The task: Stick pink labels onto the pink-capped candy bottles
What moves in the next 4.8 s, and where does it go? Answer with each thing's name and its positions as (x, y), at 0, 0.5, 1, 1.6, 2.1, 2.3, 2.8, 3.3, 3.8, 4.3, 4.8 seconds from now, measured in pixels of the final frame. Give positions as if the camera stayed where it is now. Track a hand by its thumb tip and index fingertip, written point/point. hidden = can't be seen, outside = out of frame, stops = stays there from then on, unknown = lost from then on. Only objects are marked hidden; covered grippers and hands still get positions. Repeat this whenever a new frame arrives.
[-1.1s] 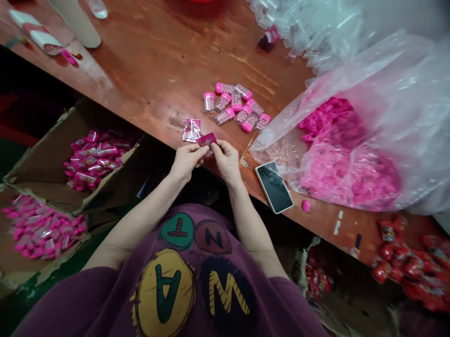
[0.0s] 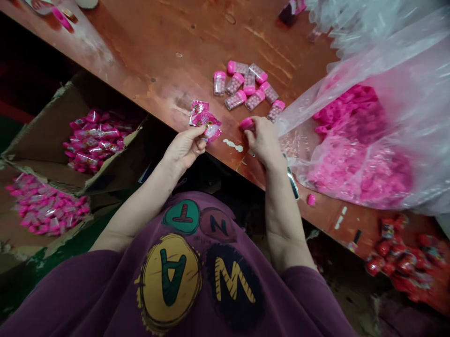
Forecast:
pink-capped candy bottle: (248, 126) (228, 156) (224, 161) (231, 164) (223, 168) (221, 168) (223, 173) (232, 167) (227, 164) (220, 162) (220, 162)
pink label sleeve: (212, 132) (215, 136) (219, 139) (215, 144) (218, 146) (220, 148) (219, 149) (219, 149) (216, 143) (213, 143) (219, 157)
left hand: (208, 124)/(203, 131) (216, 133)/(212, 145) (220, 139)/(214, 152) (213, 139)/(211, 148) (218, 141)/(215, 153) (220, 145)/(217, 159) (222, 147)/(215, 157) (220, 144)/(214, 156) (226, 149)/(217, 160) (226, 148)/(215, 160) (230, 161)/(222, 175)
right hand: (246, 131)/(247, 122) (225, 152)/(224, 148) (220, 161)/(229, 146) (232, 162)/(225, 150) (220, 171)/(216, 155) (222, 174)/(218, 153) (218, 177)/(222, 155) (227, 168)/(238, 155) (217, 169)/(231, 154) (224, 168)/(225, 160) (226, 166)/(228, 158)

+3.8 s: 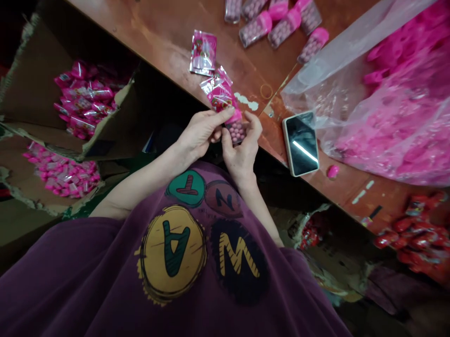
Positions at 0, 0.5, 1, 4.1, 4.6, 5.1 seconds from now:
pink label sleeve: (222, 100) (219, 99) (225, 119) hidden hidden hidden
pink label sleeve: (216, 81) (216, 81) (216, 81) hidden (219, 98) (215, 101)
left hand: (235, 108)/(223, 123) (235, 105)/(220, 123) (239, 123)/(229, 141) (179, 132)/(181, 140) (198, 96)/(207, 117) (213, 109)/(211, 117)
right hand: (223, 134)/(241, 116) (231, 132)/(234, 125) (234, 130)/(237, 122) unknown

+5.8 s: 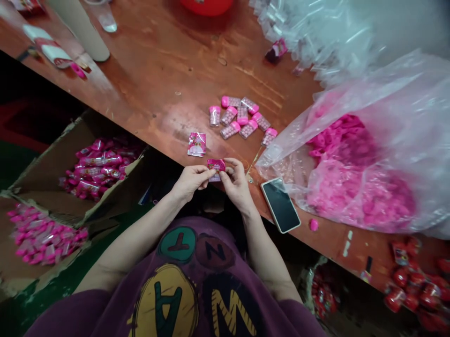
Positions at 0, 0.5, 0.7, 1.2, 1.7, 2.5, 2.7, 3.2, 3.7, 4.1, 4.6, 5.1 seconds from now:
pink-capped candy bottle: (230, 129) (230, 129) (230, 129) (227, 168) (220, 184) (212, 197) (212, 197) (215, 197) (212, 197) (208, 197) (198, 198) (175, 188)
pink label sleeve: (216, 168) (212, 163) (210, 164) (196, 168) (204, 184) (198, 181) (199, 180) (198, 181) (199, 182) (196, 182) (187, 180) (172, 182)
left hand: (221, 169)/(213, 178) (217, 161)/(209, 172) (216, 159)/(207, 169) (201, 164)/(193, 176) (208, 178)/(201, 189) (199, 172)/(196, 181) (199, 174)/(197, 183) (199, 173)/(196, 182) (201, 175)/(198, 184) (203, 177)/(201, 190) (201, 184)/(195, 193) (184, 183)/(181, 197)
right hand: (219, 171)/(222, 160) (236, 141)/(232, 141) (238, 119)/(236, 127) (222, 158)/(224, 150) (210, 181)/(218, 168) (218, 187)/(210, 176) (220, 187)/(208, 175) (209, 194)/(219, 181) (211, 195)/(216, 181) (209, 192)/(211, 180) (200, 194)/(201, 179) (180, 192)/(183, 175)

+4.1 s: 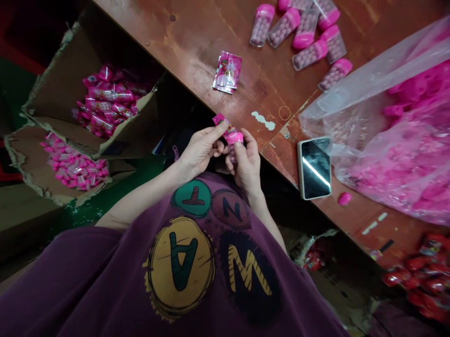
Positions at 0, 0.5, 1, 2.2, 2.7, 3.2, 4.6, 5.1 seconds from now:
pink-capped candy bottle: (234, 146) (223, 143) (197, 128) hidden hidden hidden hidden hidden
pink-capped candy bottle: (310, 54) (310, 54) (310, 54) (310, 54) (322, 45) (300, 60) (256, 78) (273, 82)
pink label sleeve: (223, 125) (212, 121) (193, 122) hidden hidden hidden hidden hidden
pink label sleeve: hidden hidden hidden (228, 70) (228, 70) (228, 70) (230, 77) (246, 75)
left hand: (233, 118)/(226, 136) (230, 127)/(220, 139) (208, 124)/(202, 142) (221, 149)/(224, 151) (182, 81)/(176, 57) (225, 107)/(197, 91) (231, 94)/(234, 93) (231, 94)/(235, 89)
right hand: (237, 139)/(239, 128) (227, 138)/(228, 125) (203, 132)/(206, 117) (250, 113)/(241, 110) (305, 44)/(325, 42) (288, 72)/(302, 44) (242, 80)/(250, 71) (257, 73)/(264, 74)

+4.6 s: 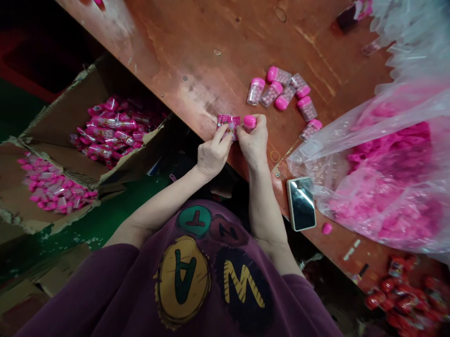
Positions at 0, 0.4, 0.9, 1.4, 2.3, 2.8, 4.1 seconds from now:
pink-capped candy bottle: (250, 124) (264, 132) (260, 164) (250, 171) (234, 182) (242, 186) (241, 179)
pink label sleeve: (229, 125) (243, 128) (237, 159) (215, 166) (212, 164) (228, 168) (228, 166)
left hand: (230, 138)/(231, 136) (230, 139)/(233, 133) (240, 157)/(232, 166) (220, 160)/(215, 170) (212, 158)/(205, 167) (229, 162)/(220, 169) (229, 162)/(221, 168)
right hand: (238, 126)/(245, 121) (251, 126)/(257, 126) (243, 161)/(249, 151) unknown

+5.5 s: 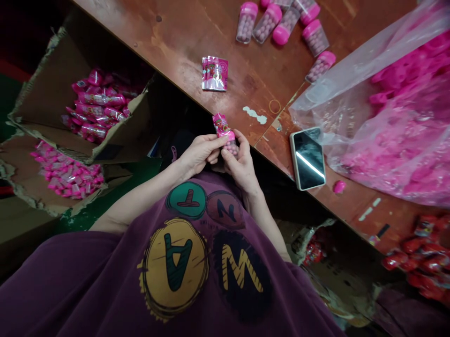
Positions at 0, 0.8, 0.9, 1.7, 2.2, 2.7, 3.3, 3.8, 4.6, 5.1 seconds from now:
pink-capped candy bottle: (229, 142) (220, 142) (218, 141) (219, 135) (219, 122) (207, 105) hidden hidden hidden hidden
pink label sleeve: (221, 126) (215, 133) (213, 133) (217, 129) (216, 115) (204, 100) hidden hidden hidden hidden
pink label sleeve: (214, 74) (214, 74) (214, 74) (214, 74) (214, 74) (214, 74) (215, 78) (226, 84) (238, 97) (182, 82)
left hand: (235, 135)/(227, 147) (227, 126)/(217, 143) (225, 125)/(217, 142) (227, 135)/(223, 148) (226, 118)/(221, 134) (209, 104)/(205, 121) (193, 78)/(194, 81) (229, 78)/(220, 98) (244, 90)/(233, 106) (184, 74)/(177, 89)
right hand: (222, 150)/(232, 130) (221, 147)/(228, 134) (218, 148)/(227, 133) (223, 141)/(226, 130) (219, 128)/(226, 115) (223, 111)/(224, 102) (214, 94)/(212, 83) (231, 105)/(225, 89) (248, 90)/(243, 86) (286, 39)/(279, 30)

